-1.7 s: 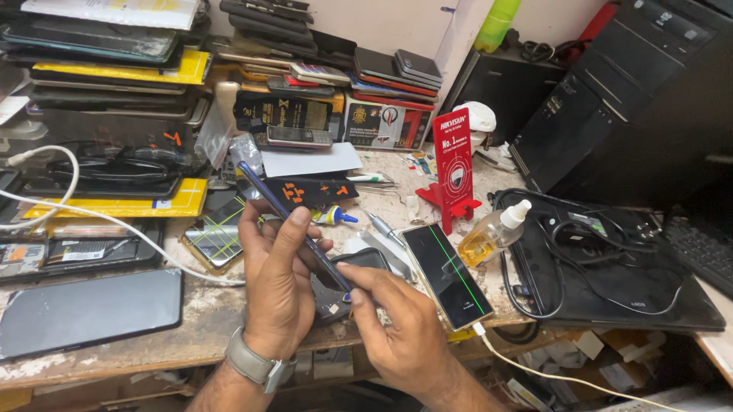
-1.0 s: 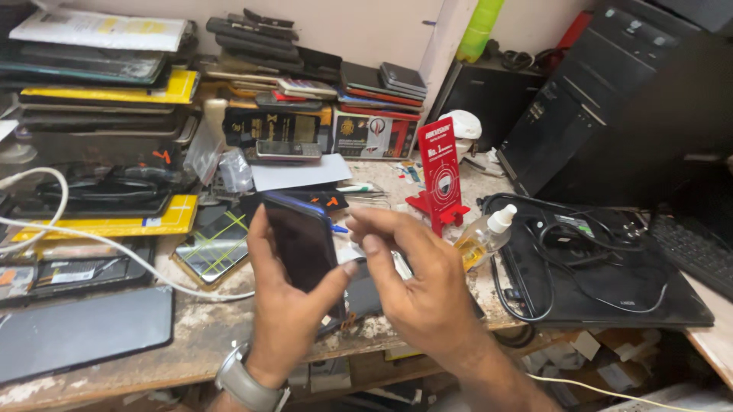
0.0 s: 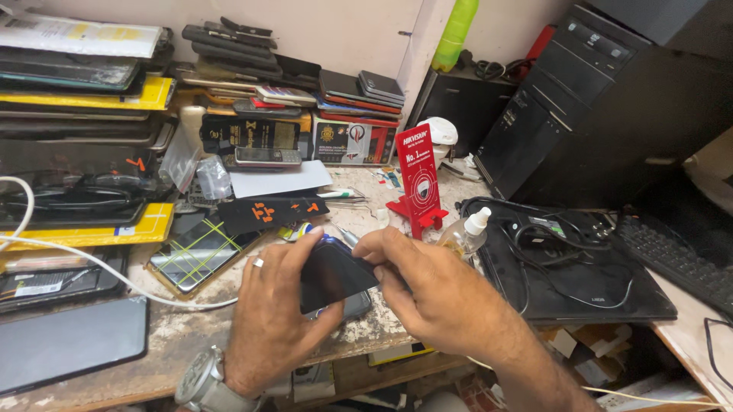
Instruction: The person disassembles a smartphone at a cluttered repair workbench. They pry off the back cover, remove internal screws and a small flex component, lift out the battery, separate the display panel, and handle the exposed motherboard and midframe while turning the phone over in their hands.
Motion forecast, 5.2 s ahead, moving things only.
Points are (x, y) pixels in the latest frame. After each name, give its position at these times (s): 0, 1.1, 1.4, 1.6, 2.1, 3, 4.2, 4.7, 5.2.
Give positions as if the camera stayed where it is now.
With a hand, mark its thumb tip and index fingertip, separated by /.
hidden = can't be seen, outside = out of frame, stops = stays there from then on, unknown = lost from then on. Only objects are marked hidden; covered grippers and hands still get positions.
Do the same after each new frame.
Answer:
smartphone body with battery and motherboard: (332, 272) (300, 261) (282, 278) (281, 274) (279, 265) (286, 259) (295, 254) (300, 259) (317, 272)
blue-edged phone midframe: (334, 269) (303, 257) (284, 273) (283, 269) (283, 262) (289, 257) (296, 251) (301, 256) (318, 268)
left hand: (337, 304)/(313, 231) (307, 275)/(290, 229) (271, 263)/(264, 253) (274, 260)/(262, 249) (286, 257)/(259, 236) (288, 256)/(284, 241) (340, 279)/(293, 234) (338, 285)/(286, 234) (343, 293)/(298, 244)
right hand: (381, 276)/(368, 252) (379, 300)/(377, 288) (355, 312)/(365, 302) (355, 314)/(367, 305) (353, 311)/(355, 289) (332, 283)/(334, 258) (327, 235)/(335, 212) (339, 236)/(347, 217) (355, 258)/(354, 240)

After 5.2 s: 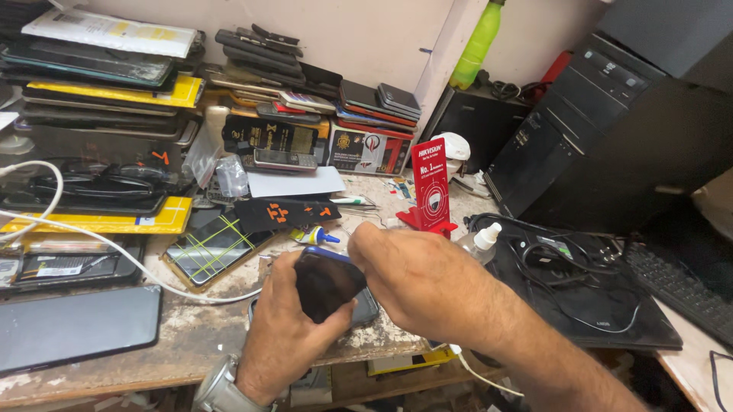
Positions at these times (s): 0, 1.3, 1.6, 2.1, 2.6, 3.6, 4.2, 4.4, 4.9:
smartphone body with battery and motherboard: (328, 282) (295, 272) (288, 275) (282, 275) (282, 264) (279, 267) (242, 279) (239, 282) (230, 287)
blue-edged phone midframe: (329, 278) (297, 267) (291, 270) (285, 270) (284, 261) (279, 267) (242, 279) (239, 282) (230, 287)
left hand: (350, 304)/(310, 253) (266, 245)/(234, 223) (266, 249)/(225, 225) (269, 253)/(221, 222) (263, 244)/(221, 211) (279, 274)/(266, 221) (183, 267)/(283, 209) (178, 272)/(284, 213) (163, 281)/(285, 208)
right hand: (365, 271)/(366, 255) (368, 310)/(369, 296) (360, 312)/(365, 286) (354, 321)/(358, 298) (351, 312)/(348, 290) (344, 327)/(353, 308) (335, 365)/(350, 343) (335, 370)/(347, 349) (331, 378)/(343, 356)

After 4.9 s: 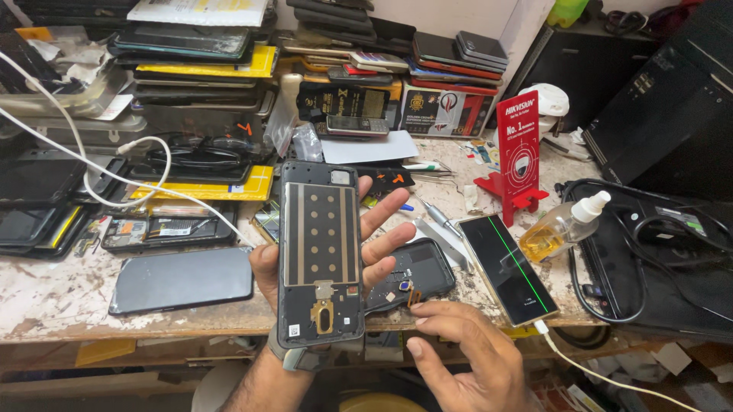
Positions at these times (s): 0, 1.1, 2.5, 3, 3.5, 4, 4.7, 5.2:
smartphone body with battery and motherboard: (321, 254) (325, 258) (346, 247) (351, 233) (357, 231) (356, 229) (361, 228) (362, 227)
blue-edged phone midframe: (321, 254) (325, 258) (346, 247) (351, 233) (357, 231) (356, 229) (361, 228) (362, 227)
silver precision screwdriver: (441, 219) (440, 224) (416, 295) (413, 294) (419, 288) (421, 286) (421, 280) (432, 280)
left hand: (267, 248)/(366, 179) (281, 253)/(357, 189) (314, 232)/(375, 196) (319, 221)/(383, 190) (326, 216)/(377, 202) (327, 214)/(381, 193) (334, 212)/(385, 197) (335, 212)/(388, 195)
right hand: (413, 342)/(425, 323) (453, 232)/(460, 227) (430, 302)/(427, 283) (413, 300)/(412, 283) (416, 290)/(413, 269) (421, 286)/(419, 264) (432, 273)/(425, 255) (426, 286)/(435, 261)

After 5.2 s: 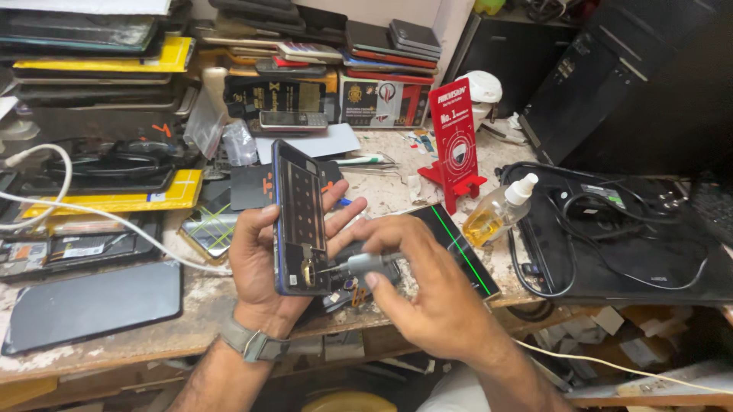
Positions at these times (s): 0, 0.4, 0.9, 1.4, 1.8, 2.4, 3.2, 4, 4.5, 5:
smartphone body with battery and motherboard: (300, 217) (298, 220) (300, 252) (314, 256) (294, 247) (278, 242) (283, 228) (295, 224) (295, 217) (287, 222)
blue-edged phone midframe: (300, 217) (298, 220) (300, 252) (314, 256) (294, 247) (278, 242) (283, 228) (295, 222) (295, 214) (287, 219)
silver precision screwdriver: (366, 263) (364, 266) (390, 264) (415, 242) (388, 201) (383, 211) (372, 232) stops
left hand: (268, 205)/(327, 184) (265, 206)/(328, 184) (287, 239)/(324, 214) (307, 237)/(330, 223) (264, 228)/(321, 207) (230, 231)/(303, 185) (261, 213)/(287, 210) (280, 216)/(295, 206) (290, 214)/(282, 186) (288, 224)/(258, 190)
right hand: (363, 270)/(370, 244) (370, 280)/(372, 267) (386, 273)/(387, 261) (399, 252)/(400, 237) (378, 202)/(391, 191) (376, 228)/(378, 213) (351, 277)/(358, 257) (358, 273)/(369, 258) (357, 271)/(368, 253) (368, 260)/(373, 235)

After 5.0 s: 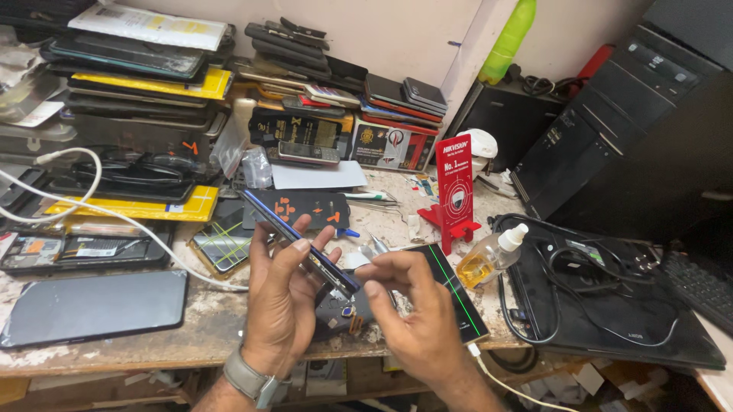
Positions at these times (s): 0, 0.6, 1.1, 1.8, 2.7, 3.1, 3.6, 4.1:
smartphone body with battery and motherboard: (300, 244) (302, 247) (293, 234) (315, 254) (291, 281) (279, 283) (218, 298) (199, 295)
blue-edged phone midframe: (301, 241) (304, 244) (296, 231) (322, 245) (322, 256) (333, 254) (313, 266) (318, 251)
left hand: (301, 246)/(274, 212) (307, 251)/(278, 221) (343, 247)/(287, 218) (351, 263)/(287, 227) (285, 265)/(306, 240) (266, 269)/(288, 242) (211, 279)/(220, 243) (189, 277)/(207, 239)
right hand: (372, 287)/(378, 263) (362, 292)/(363, 279) (295, 209)/(282, 194) (308, 199)/(295, 194) (321, 229)/(289, 211) (332, 223)/(306, 202) (332, 267)/(297, 246) (338, 237)/(301, 221)

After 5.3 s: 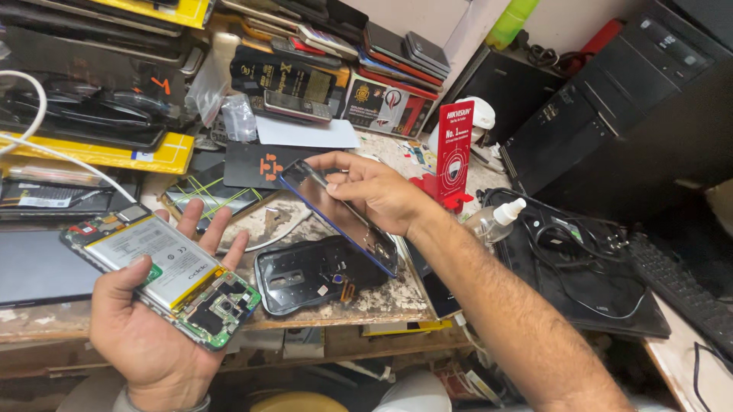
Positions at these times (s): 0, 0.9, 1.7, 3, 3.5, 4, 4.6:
smartphone body with battery and motherboard: (160, 272) (142, 277) (191, 249) (302, 358) (298, 359) stops
blue-edged phone midframe: (340, 217) (322, 261) (312, 266) stops
left hand: (141, 254)/(167, 209) (121, 257)/(147, 208) (126, 233)/(191, 167) (254, 312)/(327, 319) (256, 315)/(326, 322) (259, 314)/(329, 324) (252, 311)/(326, 324)
right hand: (332, 189)/(311, 167) (304, 238)/(271, 224) (310, 257)/(295, 242) (333, 309)/(335, 259) (335, 320)/(336, 268) (351, 315)/(344, 275) (353, 314)/(349, 275)

